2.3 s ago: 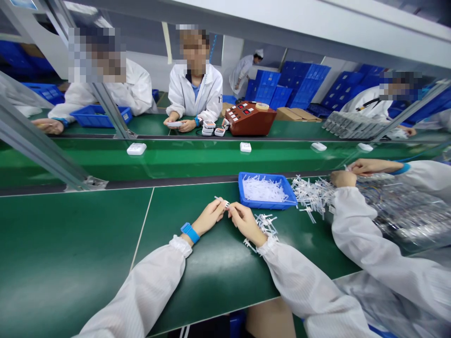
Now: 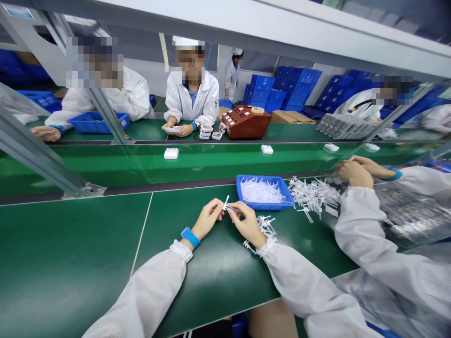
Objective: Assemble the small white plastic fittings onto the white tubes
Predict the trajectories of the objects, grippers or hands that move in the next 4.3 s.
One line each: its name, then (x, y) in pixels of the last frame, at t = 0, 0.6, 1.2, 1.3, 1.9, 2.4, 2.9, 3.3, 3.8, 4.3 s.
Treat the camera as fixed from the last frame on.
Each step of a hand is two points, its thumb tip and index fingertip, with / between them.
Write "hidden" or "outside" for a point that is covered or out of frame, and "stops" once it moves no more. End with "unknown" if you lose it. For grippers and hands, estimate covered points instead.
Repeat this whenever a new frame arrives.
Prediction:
white plastic fitting with tube: (225, 206) (225, 207) (226, 207) (226, 208) (227, 207) (273, 195) hidden hidden hidden hidden
small white plastic fitting: hidden hidden hidden hidden hidden hidden hidden (269, 225) (242, 224) (233, 220)
left hand: (225, 204)/(224, 211) (225, 206)/(226, 212) (226, 207)/(225, 212) (225, 207)/(225, 212) (225, 206)/(225, 211) (217, 198)/(224, 205) (220, 202)/(225, 211) (224, 208)/(227, 216) (240, 227)/(243, 227) (232, 216)/(237, 218)
right hand: (229, 210)/(226, 208) (229, 209)/(228, 213) (226, 211)/(226, 211) (227, 211)/(225, 210) (227, 210)/(226, 210) (274, 198)/(274, 195) (288, 220)/(286, 214) (274, 226)/(274, 227) (245, 231)/(245, 233) (266, 198)/(263, 194)

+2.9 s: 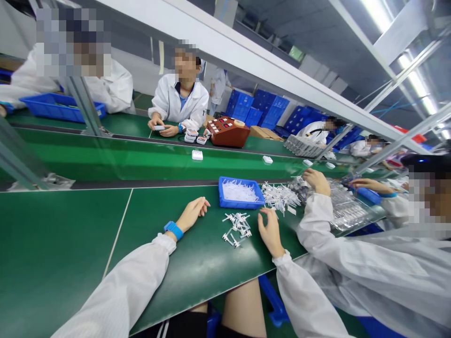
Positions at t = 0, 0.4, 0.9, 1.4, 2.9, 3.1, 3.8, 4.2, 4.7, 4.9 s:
small white plastic fitting: hidden (245, 221) (223, 218) (215, 216) (207, 206) (205, 205) (207, 203) (207, 204) (211, 211) (212, 212)
left hand: (205, 198)/(209, 207) (209, 204)/(211, 211) (222, 219)/(224, 220) (216, 210)/(219, 213) (208, 201)/(210, 198) (206, 199)/(208, 197) (206, 198)/(208, 197) (208, 200)/(210, 199) (213, 206)/(214, 205) (214, 207)/(216, 207)
right hand: (260, 215)/(259, 211) (250, 221)/(250, 222) (227, 222)/(226, 224) (244, 197)/(242, 194) (219, 196)/(218, 197) (218, 199)/(216, 201) stops

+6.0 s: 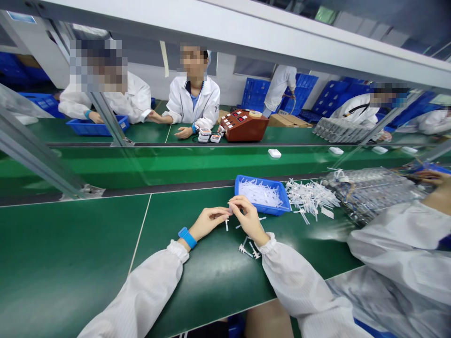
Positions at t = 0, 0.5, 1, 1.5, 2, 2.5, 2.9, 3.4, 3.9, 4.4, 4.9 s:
small white plastic fitting: (227, 222) (227, 221) (223, 212) (222, 213) (221, 214) (221, 216) (221, 215) (221, 216) (224, 206) stops
left hand: (229, 217)/(232, 216) (229, 215)/(231, 215) (222, 207)/(223, 204) (223, 207)/(222, 206) (223, 209)/(224, 210) (223, 209)/(224, 211) (223, 209)/(223, 210) (223, 209)/(223, 211) (224, 206)/(223, 207) (224, 206)/(222, 210) (225, 208)/(224, 212)
right hand: (232, 205)/(228, 206) (230, 207)/(228, 209) (229, 209)/(227, 212) (225, 212)/(224, 217) stops

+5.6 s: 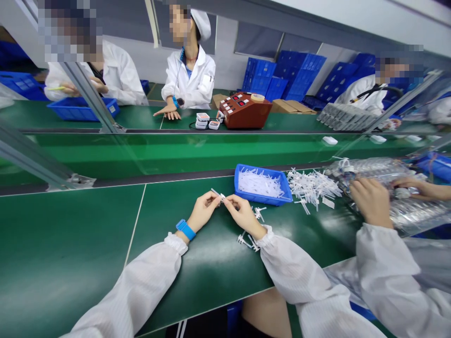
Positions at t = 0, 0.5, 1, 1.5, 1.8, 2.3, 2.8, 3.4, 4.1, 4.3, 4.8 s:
left hand: (223, 198)/(221, 202) (223, 198)/(223, 201) (224, 199)/(222, 203) (223, 200)/(222, 204) (224, 200)/(222, 204) (224, 200)/(223, 204) (223, 198)/(221, 206) (222, 199)/(218, 213) (223, 199)/(220, 215) (224, 200)/(221, 214) (222, 198)/(217, 212)
right hand: (225, 201)/(222, 205) (225, 202)/(219, 205) (225, 202)/(219, 205) (224, 202)/(219, 206) (225, 202)/(219, 206) (225, 202)/(219, 207) (226, 202)/(224, 209) (223, 205)/(223, 215) (223, 205)/(225, 215) (223, 205)/(225, 214) (222, 206)/(222, 212)

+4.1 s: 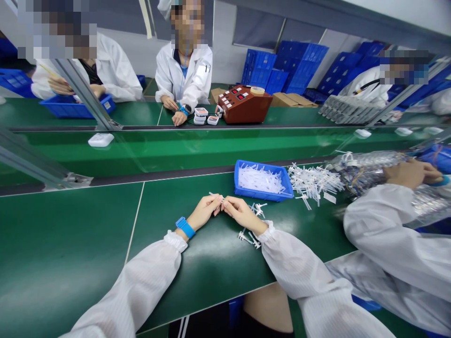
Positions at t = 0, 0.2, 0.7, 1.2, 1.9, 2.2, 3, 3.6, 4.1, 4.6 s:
left hand: (223, 197)/(219, 212) (223, 197)/(221, 211) (222, 195)/(217, 209) (222, 196)/(221, 211) (206, 186)/(219, 195) (221, 194)/(221, 196) stops
right hand: (223, 202)/(225, 212) (223, 202)/(225, 212) (221, 203)/(222, 209) (221, 202)/(223, 211) (229, 198)/(224, 195) (228, 199)/(223, 197) (227, 198)/(225, 202) stops

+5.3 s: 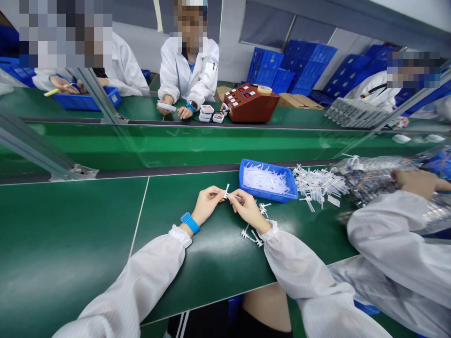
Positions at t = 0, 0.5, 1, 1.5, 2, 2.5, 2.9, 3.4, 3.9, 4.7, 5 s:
small white plastic fitting: (226, 193) (228, 192) (226, 191) (267, 191) hidden hidden hidden hidden hidden hidden hidden
thin translucent white tube: (230, 195) (232, 195) (231, 194) (271, 194) hidden hidden hidden hidden hidden hidden hidden
small white plastic fitting: hidden hidden hidden hidden hidden (264, 204) (269, 204) (232, 210) (232, 209) (211, 202) (215, 200)
left hand: (227, 193)/(225, 195) (227, 193)/(226, 194) (226, 191)/(225, 193) (216, 183)/(224, 193) (221, 188)/(225, 198) (226, 194)/(228, 203) (236, 206)/(236, 208) (236, 206)/(235, 202) (237, 208)/(231, 201) (217, 207)/(214, 202) (219, 205)/(216, 203)
right hand: (229, 196)/(230, 201) (229, 196)/(230, 198) (231, 197)/(229, 195) (272, 195)/(268, 192) (312, 184)/(319, 178) (268, 207)/(263, 203) (276, 207)/(271, 202) (244, 203)/(240, 201) (261, 175)/(259, 174) (230, 202)/(227, 202) (226, 207)/(223, 210)

